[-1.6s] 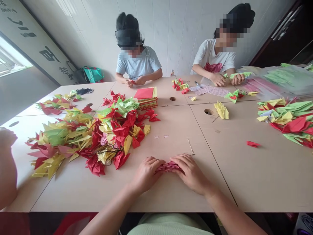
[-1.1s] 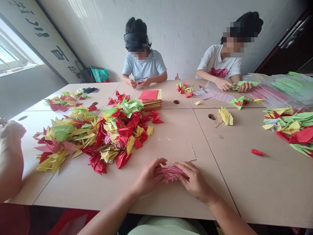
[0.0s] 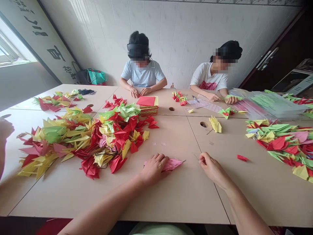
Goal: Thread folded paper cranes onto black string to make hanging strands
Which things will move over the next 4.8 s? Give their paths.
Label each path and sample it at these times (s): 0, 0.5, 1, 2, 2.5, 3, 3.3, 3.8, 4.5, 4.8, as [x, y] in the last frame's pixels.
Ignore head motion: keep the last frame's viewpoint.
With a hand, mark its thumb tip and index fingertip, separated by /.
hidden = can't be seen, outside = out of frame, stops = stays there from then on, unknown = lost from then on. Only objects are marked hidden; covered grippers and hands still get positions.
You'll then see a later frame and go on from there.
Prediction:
pink paper crane strand: [169, 164] [168, 164] [160, 174] [168, 171] [172, 165] [224, 128] [233, 126] [221, 117] [216, 118] [216, 118]
thin metal threading needle: [198, 158] [206, 163] [218, 168] stops
left hand: [171, 171]/[170, 162] [158, 165]/[159, 154] [152, 170]/[153, 166] [164, 170]/[167, 169] [166, 168]/[169, 155] [162, 150]/[160, 143] [162, 149]/[162, 146] [162, 150]/[163, 148] [161, 152]/[163, 151] [161, 155]/[163, 149]
right hand: [202, 161]/[202, 162] [200, 162]/[199, 156] [170, 169]/[166, 168] [170, 171]/[167, 167] [172, 169]/[169, 170] [224, 134]/[222, 135] [231, 130]/[233, 132] [223, 118]/[224, 117] [194, 135]/[195, 125] [167, 160]/[166, 147]

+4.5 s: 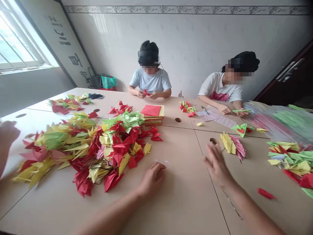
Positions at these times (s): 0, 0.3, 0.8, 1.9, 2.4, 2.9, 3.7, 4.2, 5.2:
red paper crane strand: hidden hidden hidden hidden hidden [117, 129] [114, 126] [112, 128] [154, 178]
left hand: [162, 173]/[166, 171] [162, 176]/[166, 169] [145, 164]/[141, 151] [117, 139]/[113, 132] [116, 134]/[111, 129] [122, 131]/[114, 126] [118, 129]/[117, 122] [105, 128]/[105, 122] [148, 172]/[156, 168]
right hand: [203, 157]/[205, 144] [169, 181]/[169, 165] [169, 181]/[170, 165] unknown

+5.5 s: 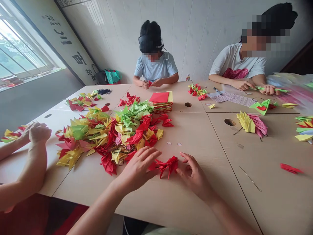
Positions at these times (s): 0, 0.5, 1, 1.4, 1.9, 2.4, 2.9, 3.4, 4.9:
red paper crane strand: [164, 166] [157, 167] [168, 176] [177, 182] [177, 183] [176, 184] [176, 184] [176, 183] [186, 175]
left hand: [158, 169]/[162, 152] [138, 162]/[141, 158] [154, 180]/[158, 177] [142, 175]/[148, 165] [142, 171]/[148, 162] [132, 177]/[134, 161] [121, 170]/[125, 160] [142, 173]/[150, 157] [143, 168]/[147, 164]
right hand: [178, 168]/[179, 154] [177, 170]/[171, 164] [191, 176]/[189, 175] [200, 186]/[200, 166] [198, 189]/[197, 170] [199, 188]/[197, 171] [198, 187]/[197, 171] [198, 192]/[197, 171] [221, 181]/[216, 171]

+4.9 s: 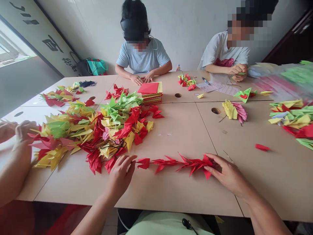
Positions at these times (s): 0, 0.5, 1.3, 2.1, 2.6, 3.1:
right hand: [206, 165]/[203, 156] [210, 166]/[205, 161] [213, 166]/[210, 156] [209, 166]/[204, 162] [202, 169]/[197, 168] [189, 169]/[183, 163]

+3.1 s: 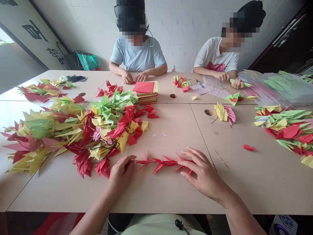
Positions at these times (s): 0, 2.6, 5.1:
red paper crane strand: [164, 163] [174, 163] [179, 165]
left hand: [132, 161]/[135, 158] [134, 164]/[137, 160] [154, 153]/[155, 154]
right hand: [183, 170]/[178, 164] [225, 197]/[213, 181] unknown

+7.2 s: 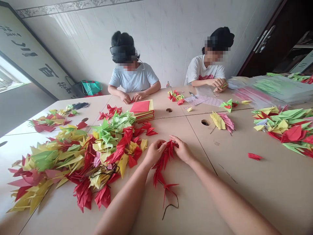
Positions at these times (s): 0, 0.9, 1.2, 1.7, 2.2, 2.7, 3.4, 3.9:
red paper crane strand: [161, 166] [166, 161] [164, 161] [165, 164] [164, 164] [165, 164] [165, 165] [165, 162]
left hand: [167, 142]/[167, 144] [164, 145]/[165, 142] [160, 146]/[164, 143] [171, 150]/[167, 150] [171, 150]/[167, 150] [171, 150]/[170, 147] [171, 150]/[169, 147] [168, 146]/[168, 143]
right hand: [172, 145]/[168, 136] [169, 142]/[168, 141] [169, 143]/[168, 145] [168, 147]/[169, 149] [169, 147]/[172, 151] [168, 147]/[173, 151] [168, 149]/[173, 152] [169, 146]/[170, 144]

